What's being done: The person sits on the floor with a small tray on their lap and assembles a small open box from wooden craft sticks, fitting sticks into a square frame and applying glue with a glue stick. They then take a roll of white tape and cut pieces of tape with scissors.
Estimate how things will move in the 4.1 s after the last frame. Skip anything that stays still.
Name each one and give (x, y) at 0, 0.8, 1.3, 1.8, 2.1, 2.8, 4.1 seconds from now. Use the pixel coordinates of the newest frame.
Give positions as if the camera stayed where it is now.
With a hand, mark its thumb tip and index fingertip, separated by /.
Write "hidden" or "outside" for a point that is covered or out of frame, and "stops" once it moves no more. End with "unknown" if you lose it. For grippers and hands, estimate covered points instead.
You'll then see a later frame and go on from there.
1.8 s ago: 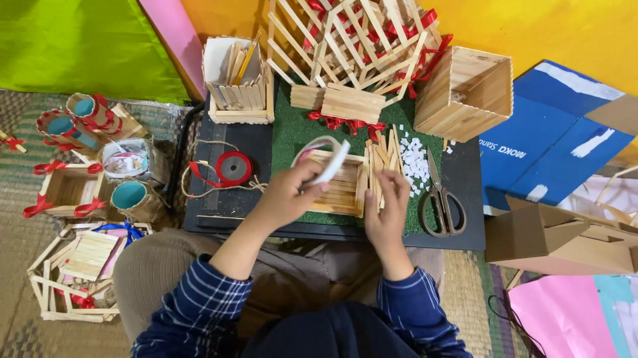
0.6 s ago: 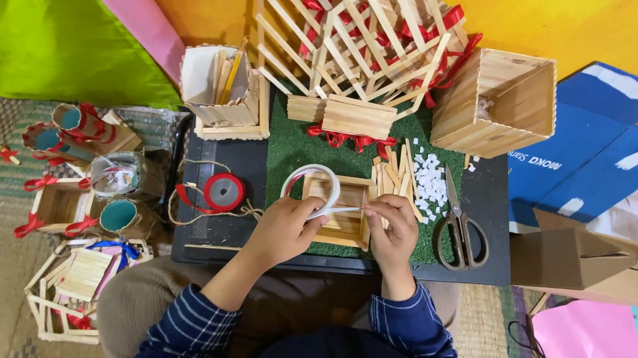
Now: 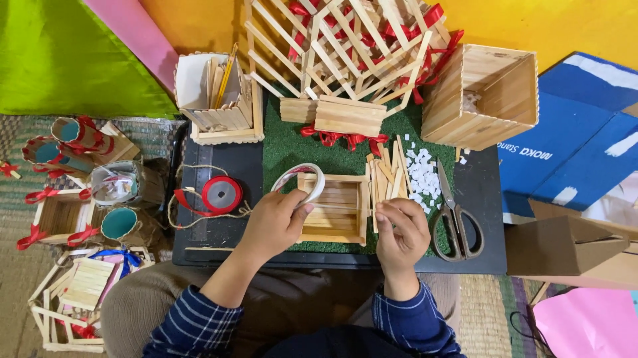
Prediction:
roll of white tape: (298, 187) (287, 168) (287, 175) (268, 182) (271, 184) (282, 193) (280, 178)
metal scissors with dark handles: (453, 211) (445, 214) (450, 217) (359, 236) (364, 238) (356, 238) (336, 234)
left hand: (308, 205)/(307, 203) (275, 199)/(289, 197) (269, 200)/(280, 199) (251, 215)/(264, 213) (248, 220)/(261, 219) (266, 225)/(278, 223) (290, 206)/(286, 190)
right hand: (381, 211)/(379, 204) (436, 238)/(459, 235) (440, 251)/(444, 236) (354, 282)/(350, 242) (366, 291)/(352, 239) (363, 291)/(350, 245) (339, 263)/(352, 236)

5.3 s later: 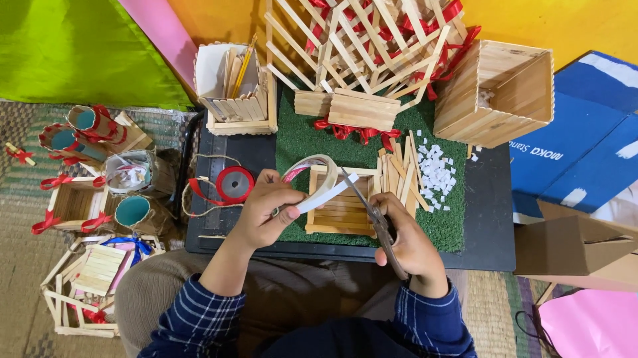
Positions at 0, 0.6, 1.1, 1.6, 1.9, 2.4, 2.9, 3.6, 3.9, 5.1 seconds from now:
roll of white tape: (310, 180) (293, 166) (296, 170) (300, 166) (309, 176) (314, 181) (310, 165) (297, 168) (295, 168) (312, 181)
metal scissors with dark handles: (375, 221) (352, 220) (347, 221) (369, 218) (377, 213) (374, 218) (386, 200) (350, 214) (348, 216) (367, 224)
left hand: (299, 212)/(312, 205) (291, 169)/(294, 174) (300, 191)/(297, 183) (293, 177)/(295, 173) (290, 189)/(304, 188) (310, 206)/(310, 205) (302, 176)/(308, 184) (305, 180)/(296, 183) (305, 184)/(293, 184) (311, 212)/(301, 217)
right hand: (374, 271)/(375, 227) (349, 249)/(368, 223) (349, 250)/(363, 223) (355, 265)/(373, 222) (372, 262)/(371, 217) (375, 267)/(370, 224) (370, 243)/(381, 213) (355, 239)/(366, 215) (353, 246)/(364, 219) (365, 278)/(373, 229)

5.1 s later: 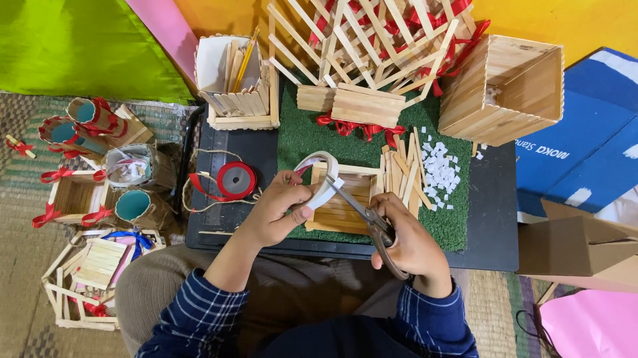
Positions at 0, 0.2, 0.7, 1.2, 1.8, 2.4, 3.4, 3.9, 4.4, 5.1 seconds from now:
roll of white tape: (315, 177) (314, 175) (294, 170) (298, 165) (289, 159) (309, 174) (294, 169) (297, 169) (300, 165) (285, 155)
metal scissors with dark handles: (371, 221) (371, 219) (351, 215) (349, 214) (351, 225) (370, 212) (358, 213) (348, 213) (351, 219) (351, 226)
left hand: (314, 209)/(303, 214) (312, 206)/(303, 213) (292, 163)/(291, 168) (306, 176)/(296, 175) (297, 173)/(288, 169) (311, 203)/(309, 208) (290, 169)/(289, 169) (296, 176)/(297, 170) (304, 189)/(301, 173) (293, 172)/(288, 163)
right hand: (368, 277)/(377, 226) (366, 274)/(381, 228) (341, 252)/(367, 220) (344, 248)/(365, 219) (347, 264)/(367, 229) (366, 270)/(375, 221) (353, 243)/(372, 218) (346, 251)/(366, 221) (342, 261)/(367, 225) (346, 265)/(364, 230)

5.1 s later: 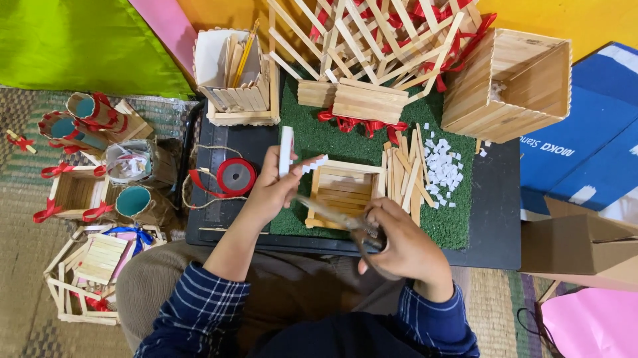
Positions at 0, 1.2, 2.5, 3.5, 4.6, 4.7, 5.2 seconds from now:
roll of white tape: (287, 152) (312, 172) (308, 168) (307, 169) (308, 170) (308, 169) (322, 178)
metal scissors with dark handles: (353, 225) (367, 214) (350, 215) (350, 223) (387, 191) (386, 190) (392, 190)
left hand: (295, 170)/(290, 161) (311, 199)/(308, 207) (289, 180)/(292, 134) (294, 176)/(282, 131) (314, 193)/(315, 146) (309, 194)/(320, 152) (324, 203)/(329, 174)
right hand: (348, 264)/(366, 228) (363, 272)/(378, 222) (346, 252)/(368, 217) (348, 260)/(367, 224) (362, 230)/(397, 203) (360, 228)/(395, 202) (367, 200)/(378, 190)

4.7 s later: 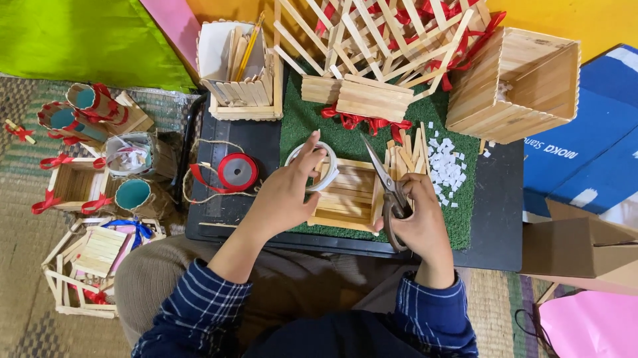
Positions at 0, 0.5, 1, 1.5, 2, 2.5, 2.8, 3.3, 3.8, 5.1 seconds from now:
roll of white tape: (311, 167) (326, 176) (328, 177) (339, 167) (306, 138) (320, 151) (322, 152) (309, 147) (310, 159) (317, 149)
metal scissors with dark handles: (390, 189) (396, 189) (360, 193) (381, 192) (406, 200) (379, 206) (380, 207) (393, 191) (355, 201) (385, 196)
left hand: (312, 192)/(324, 150) (327, 201)/(334, 172) (326, 205)/(342, 192) (319, 184)/(335, 169) (290, 167)/(252, 144) (301, 180)/(267, 157) (302, 180)/(270, 156) (297, 167)/(289, 139) (290, 165)/(256, 125) (311, 171)/(304, 169)
right hand: (363, 227)/(399, 201) (371, 199)/(382, 189) (354, 199)/(366, 196) (371, 191)/(380, 196) (383, 217)/(399, 200) (362, 252)/(376, 211) (364, 251)/(381, 218) (370, 220)/(398, 203) (360, 227)/(374, 208) (362, 237)/(390, 200)

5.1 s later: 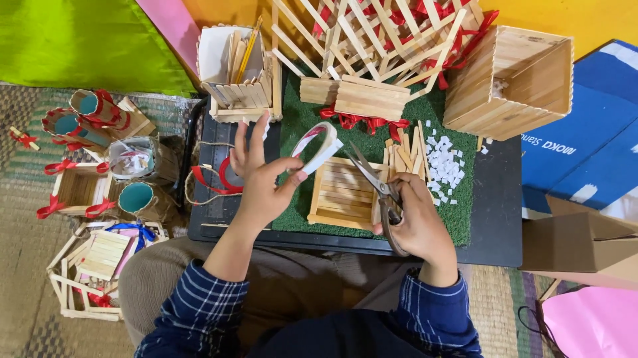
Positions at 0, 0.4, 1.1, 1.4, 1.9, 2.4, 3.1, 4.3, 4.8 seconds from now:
roll of white tape: (315, 148) (325, 154) (319, 160) (319, 160) (320, 159) (318, 159) (321, 147) (312, 157) (313, 156)
metal scissors with dark handles: (383, 194) (379, 198) (363, 200) (355, 202) (351, 204) (351, 207) (383, 190) (365, 197) (355, 200)
left hand: (309, 170)/(303, 168) (319, 177)/(312, 175) (297, 155)/(276, 112) (302, 168)/(272, 120) (305, 173)/(274, 125) (287, 158)/(282, 134) (315, 170)/(310, 169) (302, 164)/(278, 116) (302, 170)/(266, 123)
right hand: (361, 234)/(388, 197) (363, 242)/(386, 210) (360, 222)/(378, 205) (359, 228)/(372, 206) (355, 231)/(368, 208) (357, 236)/(369, 209) (361, 236)/(386, 195) (358, 225)/(378, 204) (359, 226)/(372, 204)

